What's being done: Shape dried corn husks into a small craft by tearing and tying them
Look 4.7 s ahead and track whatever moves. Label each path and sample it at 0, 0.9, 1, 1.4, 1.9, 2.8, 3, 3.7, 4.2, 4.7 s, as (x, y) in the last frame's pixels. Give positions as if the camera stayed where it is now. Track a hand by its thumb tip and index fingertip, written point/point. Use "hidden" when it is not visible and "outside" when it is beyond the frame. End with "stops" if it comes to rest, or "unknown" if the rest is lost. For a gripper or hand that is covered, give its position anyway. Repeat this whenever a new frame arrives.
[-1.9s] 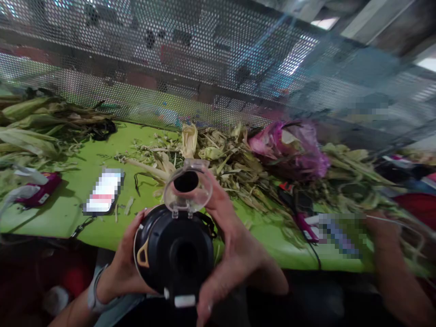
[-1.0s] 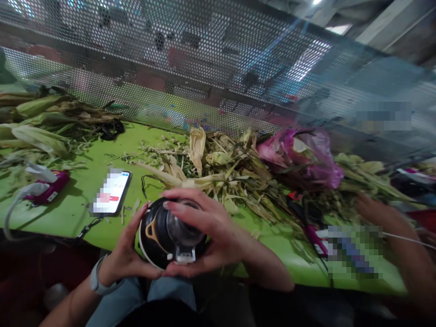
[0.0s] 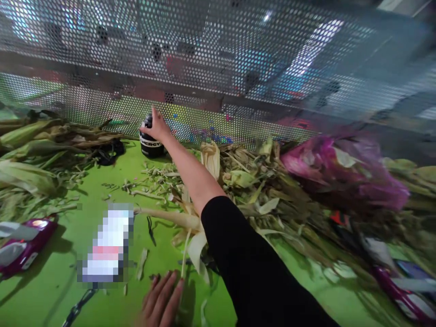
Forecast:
bundle of pale corn husks: (191, 223) (211, 219) (209, 216) (210, 219) (207, 222) (205, 217) (201, 219) (210, 217) (209, 217) (209, 223)
broad pale corn husk leaf: hidden hidden hidden hidden hidden hidden hidden (216, 205) (181, 225) (198, 214)
left hand: (189, 324)/(183, 283) (215, 241)/(215, 217) (210, 237)/(213, 213) (208, 230)/(204, 221) (210, 225)/(203, 224) (206, 222)/(201, 215) (195, 216)/(193, 209) (213, 230)/(208, 217) (209, 232)/(203, 218) (203, 223)/(198, 219)
right hand: (142, 129)/(151, 106) (224, 238)/(220, 221) (219, 236)/(216, 215) (232, 227)/(224, 221) (223, 233)/(218, 222) (216, 237)/(209, 230) (207, 229)/(202, 218) (214, 220)/(209, 214) (209, 224)/(201, 221) (216, 219)/(213, 212)

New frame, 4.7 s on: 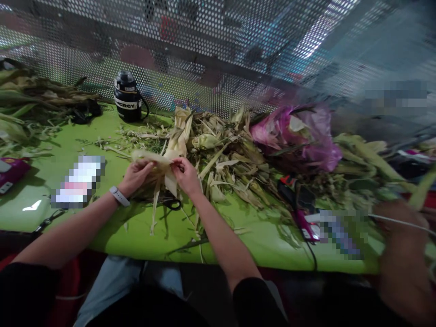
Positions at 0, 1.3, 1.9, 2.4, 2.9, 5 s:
bundle of pale corn husks: (169, 173) (159, 180) (160, 183) (160, 182) (159, 183) (168, 187)
broad pale corn husk leaf: (155, 161) (158, 152) (159, 153) (155, 151) (154, 152) (174, 154)
right hand: (171, 165)/(171, 162) (163, 167)/(162, 170) (165, 167)/(165, 175) (165, 167)/(163, 172) (164, 168)/(162, 171) (171, 157)/(175, 161)

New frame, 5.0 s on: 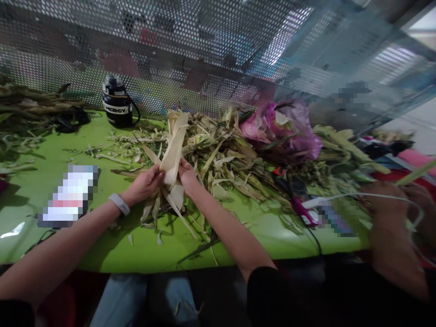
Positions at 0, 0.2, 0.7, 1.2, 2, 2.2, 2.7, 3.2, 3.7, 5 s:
bundle of pale corn husks: (172, 191) (171, 190) (193, 161) (172, 133) (180, 133) (180, 133) (171, 124) (165, 126) stops
broad pale corn husk leaf: (173, 156) (170, 155) (149, 152) (150, 160) (162, 166) (162, 166) (150, 155) (145, 150) (166, 156) (165, 171)
tan tapered corn husk piece: (149, 209) (149, 209) (149, 209) (149, 209) (149, 209) (149, 209) (149, 209) (151, 185) hidden hidden
left hand: (166, 175)/(163, 177) (165, 172)/(162, 176) (156, 167)/(152, 168) (153, 167)/(147, 161) (155, 170)/(154, 164) (154, 171)/(157, 169) (157, 172)/(149, 165) (151, 168)/(143, 161) (161, 178)/(157, 173) (158, 169)/(157, 174)
right hand: (171, 160)/(174, 164) (169, 160)/(173, 164) (198, 145)/(197, 147) (178, 132)/(177, 126) (167, 168)/(169, 173) (172, 162)/(171, 159) (170, 148)/(172, 141) (157, 178)/(158, 174) (166, 163)/(168, 162) (168, 173)/(171, 168)

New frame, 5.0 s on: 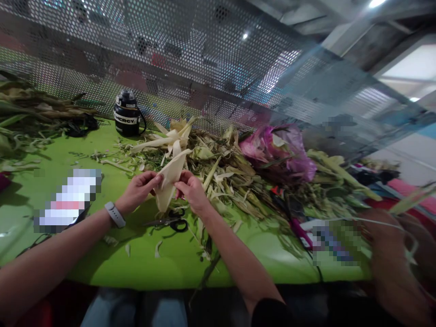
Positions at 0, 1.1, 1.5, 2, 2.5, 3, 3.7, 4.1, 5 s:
left hand: (163, 178)/(161, 183) (166, 180)/(165, 181) (160, 172)/(157, 180) (167, 186)/(164, 184) (164, 184)/(166, 182) (166, 189)/(166, 188) (169, 191)/(165, 191) (164, 190)/(162, 189) (146, 165)/(146, 163)
right hand: (172, 183)/(175, 178) (181, 182)/(180, 181) (177, 180)/(176, 180) (169, 184)/(173, 184) (173, 181)/(176, 181) (170, 185)/(177, 187) (168, 187)/(170, 190) (167, 187)/(170, 192) (174, 182)/(177, 183)

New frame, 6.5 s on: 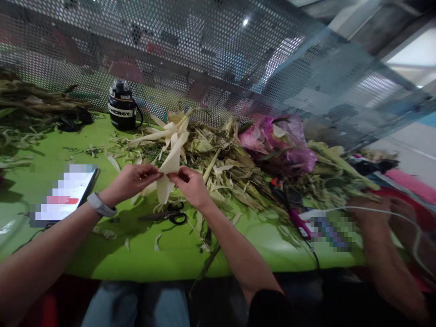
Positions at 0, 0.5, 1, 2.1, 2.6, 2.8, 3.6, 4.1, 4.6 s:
broad pale corn husk leaf: (169, 170) (178, 164) (173, 166) (164, 172) (164, 172) (164, 172) (165, 176) (166, 174) (164, 178)
narrow corn husk strip: hidden (138, 175) (139, 157) hidden hidden hidden hidden hidden hidden
left hand: (163, 177)/(162, 177) (145, 172)/(141, 174) (148, 159)/(146, 161) (165, 184)/(164, 184) (164, 183)/(161, 186) (164, 184)/(161, 187) (164, 185)/(159, 188) (159, 187)/(153, 189) (155, 190)/(154, 193)
right hand: (169, 175)/(171, 178) (178, 168)/(179, 172) (171, 173)/(174, 177) (164, 181)/(170, 181) (164, 182)/(169, 184) (163, 184)/(169, 184) (167, 184)/(169, 188) stops

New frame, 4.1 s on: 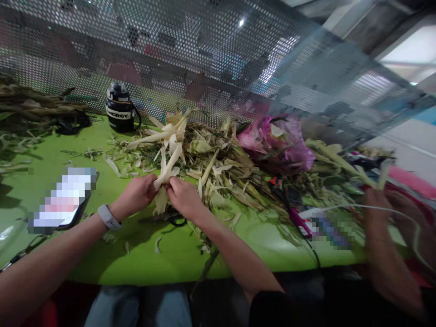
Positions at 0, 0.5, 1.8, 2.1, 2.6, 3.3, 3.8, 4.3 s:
broad pale corn husk leaf: (165, 176) (163, 180) (164, 180) (165, 180) (159, 180) (163, 176) (168, 170) (131, 141)
left hand: (159, 189)/(152, 191) (154, 193)/(153, 196) (163, 186)/(155, 193) (161, 177)/(159, 187) (162, 177)/(168, 177) (156, 172)/(170, 179) (171, 186)/(171, 174) (139, 155)/(141, 166)
right hand: (169, 186)/(167, 187) (168, 189)/(166, 189) (159, 188)/(169, 184) (160, 183)/(165, 184) (157, 192)/(160, 190) (161, 183)/(162, 185) (165, 179)/(164, 184) (186, 156)/(184, 157)

